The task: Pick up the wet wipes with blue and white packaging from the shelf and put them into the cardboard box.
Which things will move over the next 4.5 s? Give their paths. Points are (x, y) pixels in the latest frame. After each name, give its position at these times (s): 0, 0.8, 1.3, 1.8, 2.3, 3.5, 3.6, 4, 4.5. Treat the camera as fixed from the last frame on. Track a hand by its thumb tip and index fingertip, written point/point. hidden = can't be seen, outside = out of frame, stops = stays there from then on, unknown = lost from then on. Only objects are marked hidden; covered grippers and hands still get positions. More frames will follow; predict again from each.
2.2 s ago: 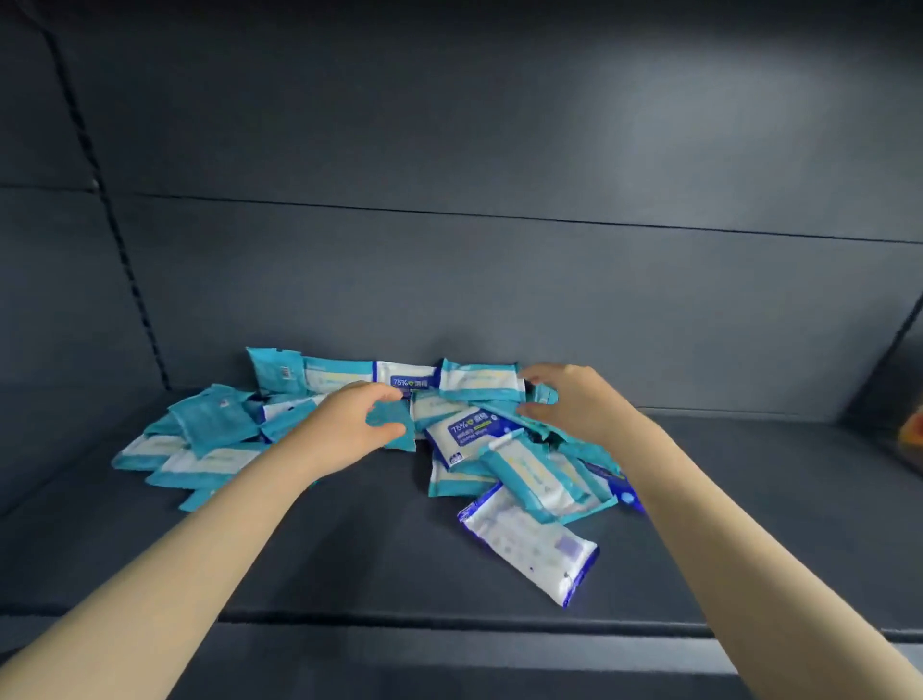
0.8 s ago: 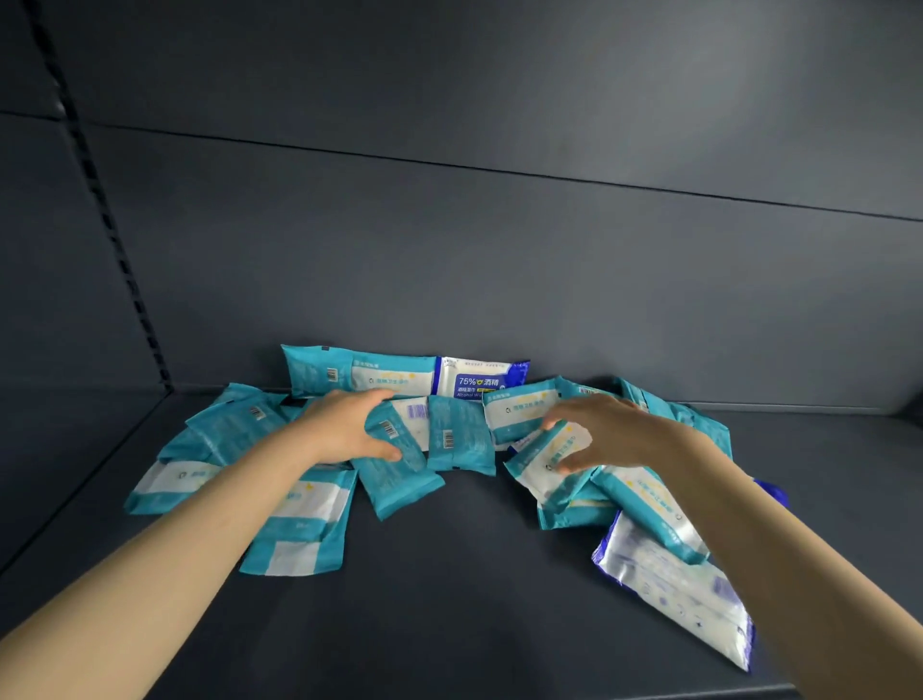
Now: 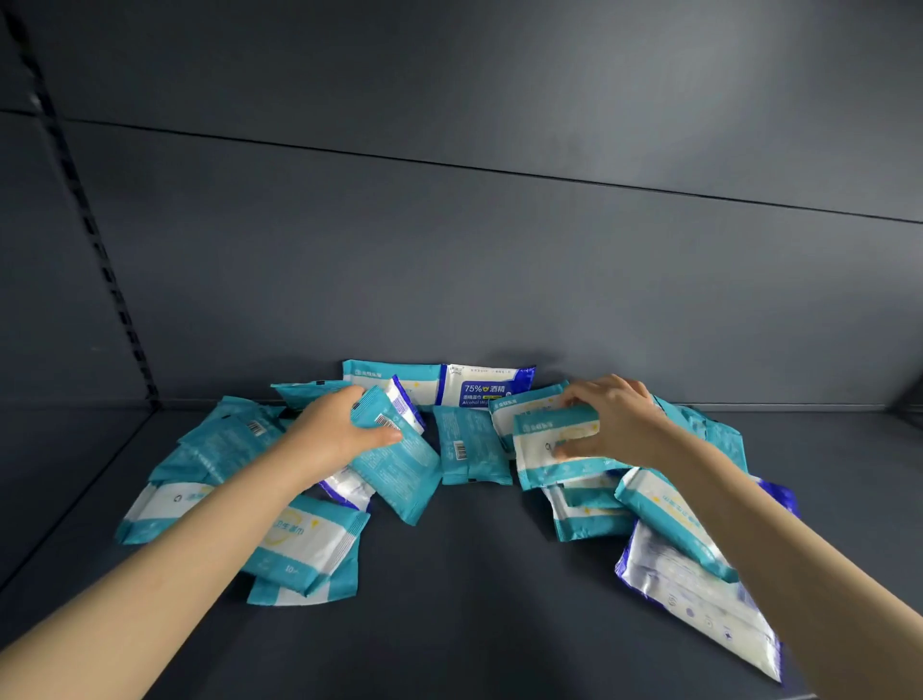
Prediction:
teal and blue-white wipe packs bunch: (387, 450) (523, 447) outside outside outside hidden hidden hidden hidden
teal and dark blue wipe packs bunch: (560, 445) (721, 476) outside outside outside hidden hidden hidden hidden
left hand: (401, 429)/(368, 386) (522, 386)/(512, 409) outside outside outside outside outside outside/(452, 686) (211, 543)/(196, 486)
right hand: (547, 449)/(554, 404) (711, 432)/(708, 436) outside outside outside outside outside (772, 685)/(730, 593) (388, 453)/(382, 412)

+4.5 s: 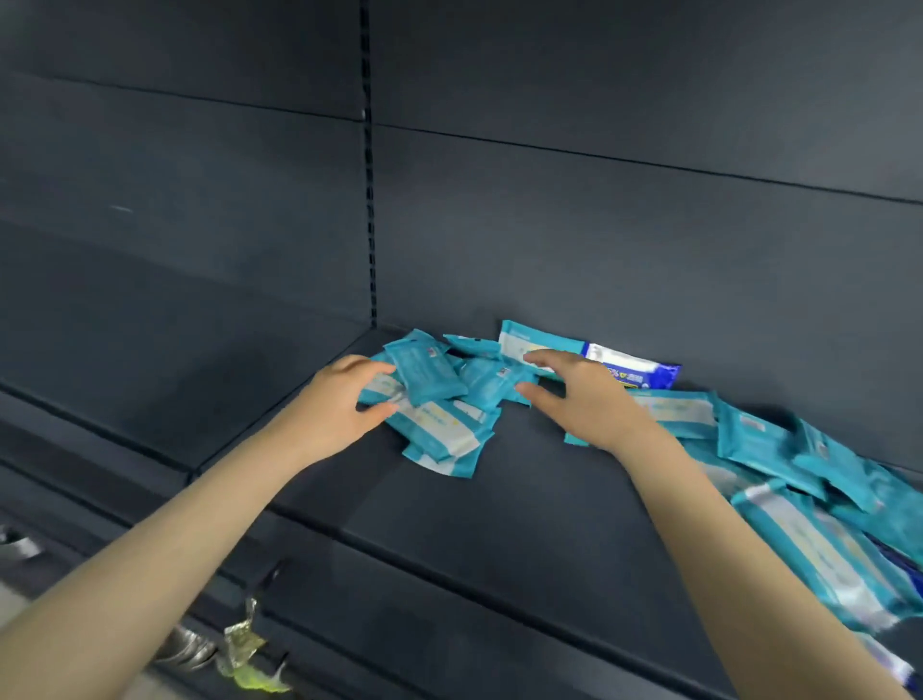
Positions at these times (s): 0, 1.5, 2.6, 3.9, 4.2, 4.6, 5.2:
teal wipe packs bunch: (425, 368) (418, 351) (756, 564) outside outside outside outside
teal white-striped wipe packs bunch: (490, 381) (481, 379) outside outside outside outside outside
left hand: (392, 404)/(391, 368) (418, 347)/(412, 331) (749, 587)/(764, 529) outside outside outside outside
right hand: (518, 386)/(522, 358) (480, 386)/(496, 394) outside outside outside outside outside

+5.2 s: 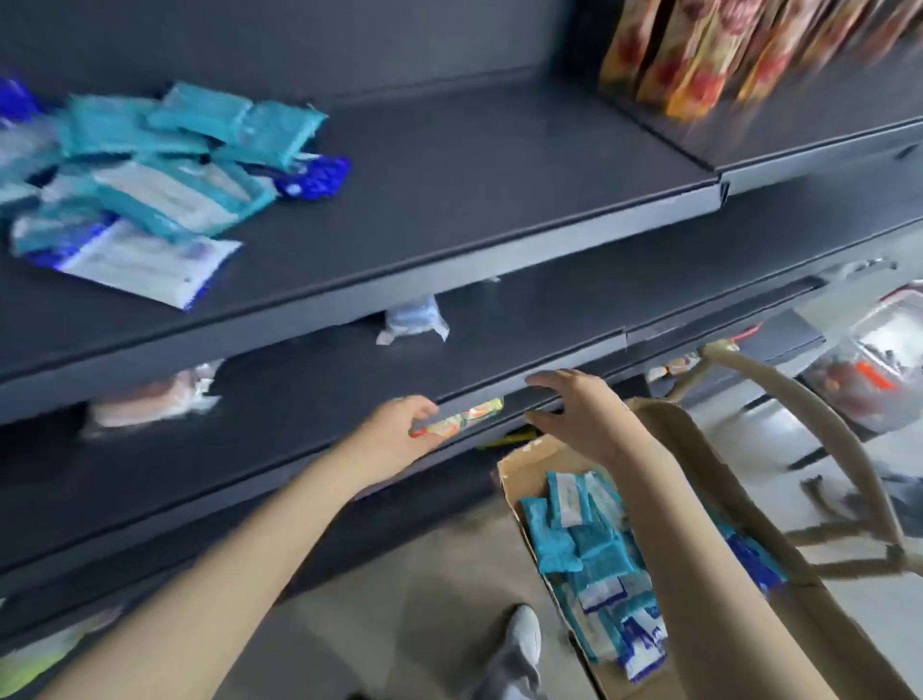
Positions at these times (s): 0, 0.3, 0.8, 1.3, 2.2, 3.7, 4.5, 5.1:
teal wipe packs bunch: hidden hidden hidden hidden outside outside (201, 313) (587, 467)
white-blue and teal wipe packs bunch: outside outside outside outside outside outside (491, 388) (744, 545)
left hand: (441, 437)/(439, 411) (172, 406)/(188, 355) outside outside outside outside (249, 304)/(235, 241) (605, 459)/(591, 434)
right hand: (525, 414)/(526, 378) (323, 343)/(317, 288) outside outside outside outside (466, 372)/(505, 364) (728, 523)/(756, 536)

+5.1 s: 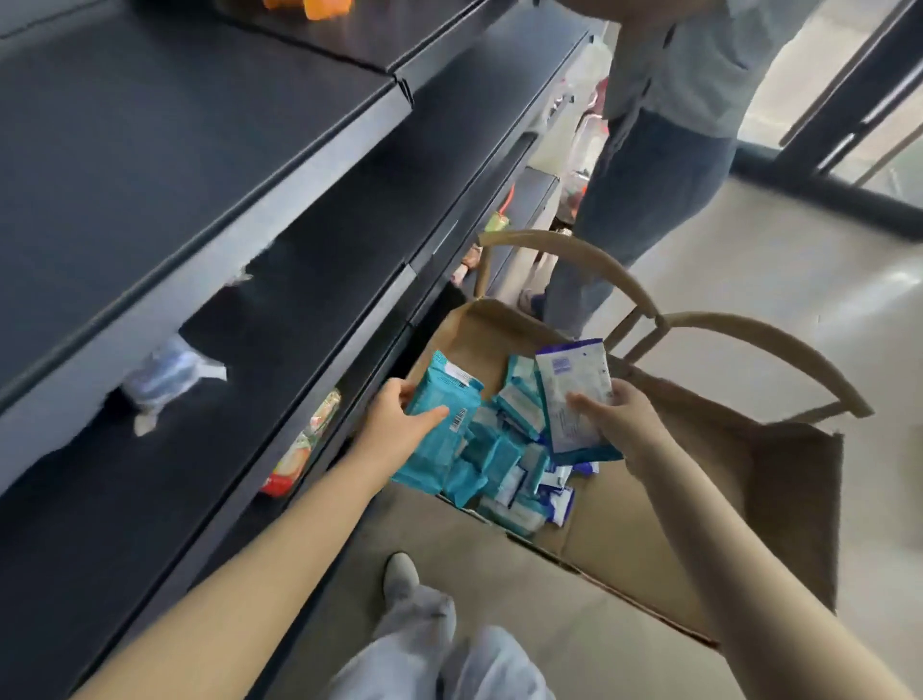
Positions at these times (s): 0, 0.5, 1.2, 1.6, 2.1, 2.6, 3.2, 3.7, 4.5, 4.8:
teal wipe packs bunch: (437, 423) (465, 426) (480, 419) (480, 419) hidden hidden hidden hidden hidden hidden
white-blue and teal wipe packs bunch: (580, 400) (518, 397) (515, 405) (515, 405) hidden hidden hidden hidden hidden hidden
left hand: (448, 403)/(425, 388) (458, 415)/(448, 419) (434, 385)/(421, 367) (84, 537)/(34, 468) unknown
right hand: (562, 389)/(584, 386) (515, 402)/(527, 404) (506, 360)/(501, 341) (287, 334)/(249, 286) unknown

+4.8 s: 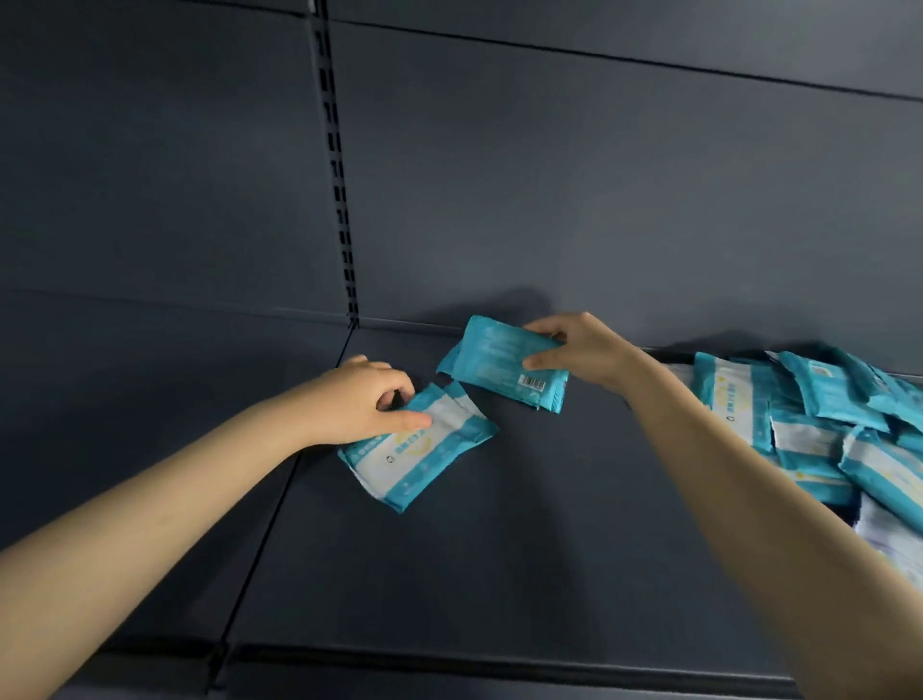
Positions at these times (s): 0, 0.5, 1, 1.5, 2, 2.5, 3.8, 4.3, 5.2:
teal white-striped wipe packs bunch: (415, 445) (408, 442) (540, 409) outside outside outside outside hidden hidden
teal wipe packs bunch: (508, 362) (519, 382) (698, 424) outside outside outside hidden hidden hidden
left hand: (434, 421)/(416, 412) (412, 440)/(403, 407) (547, 396)/(531, 381) outside outside outside outside outside (852, 408)/(831, 374)
right hand: (527, 362)/(515, 340) (523, 381)/(538, 347) (714, 438)/(738, 392) outside outside outside outside outside (909, 514)/(903, 455)

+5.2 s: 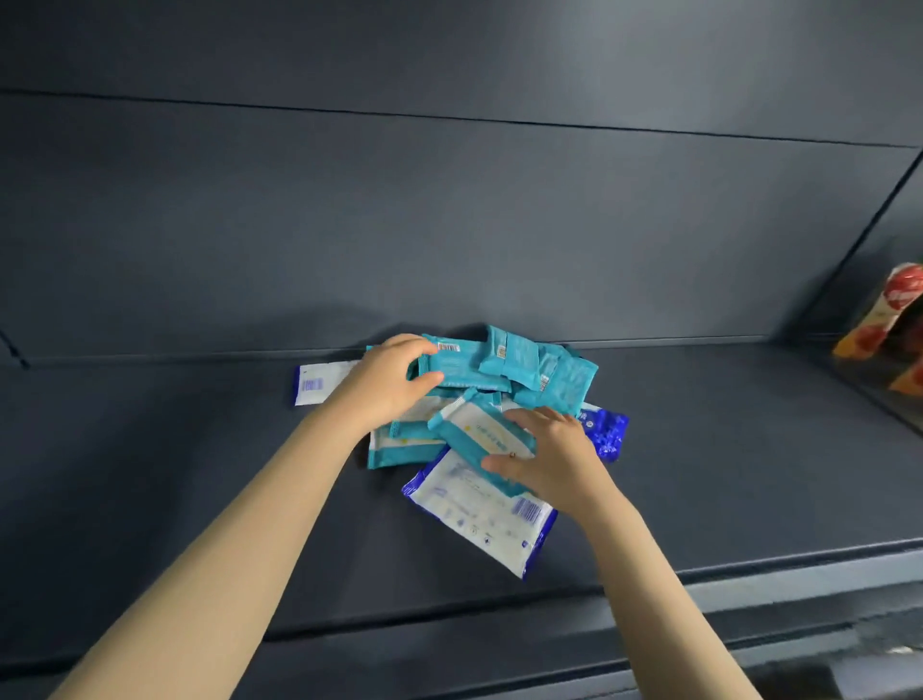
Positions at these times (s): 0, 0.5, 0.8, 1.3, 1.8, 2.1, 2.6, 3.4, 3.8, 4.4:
teal wipe packs bunch: (461, 364) (450, 363) (378, 373) (381, 396) (367, 383) (375, 350) (806, 590) outside outside outside
teal-striped and white-blue wipe packs bunch: (483, 437) (494, 437) (509, 420) (504, 502) (466, 513) (498, 488) outside outside outside outside
left hand: (437, 372)/(437, 346) (442, 353)/(437, 334) (360, 355)/(358, 359) (380, 388)/(363, 356) (368, 378)/(362, 347) (365, 353)/(359, 333) (787, 603)/(783, 543) outside outside outside
right hand: (481, 457)/(506, 408) (485, 458)/(515, 403) (494, 440)/(529, 394) (502, 516)/(524, 456) (445, 499)/(484, 493) (496, 477)/(509, 450) outside outside outside outside

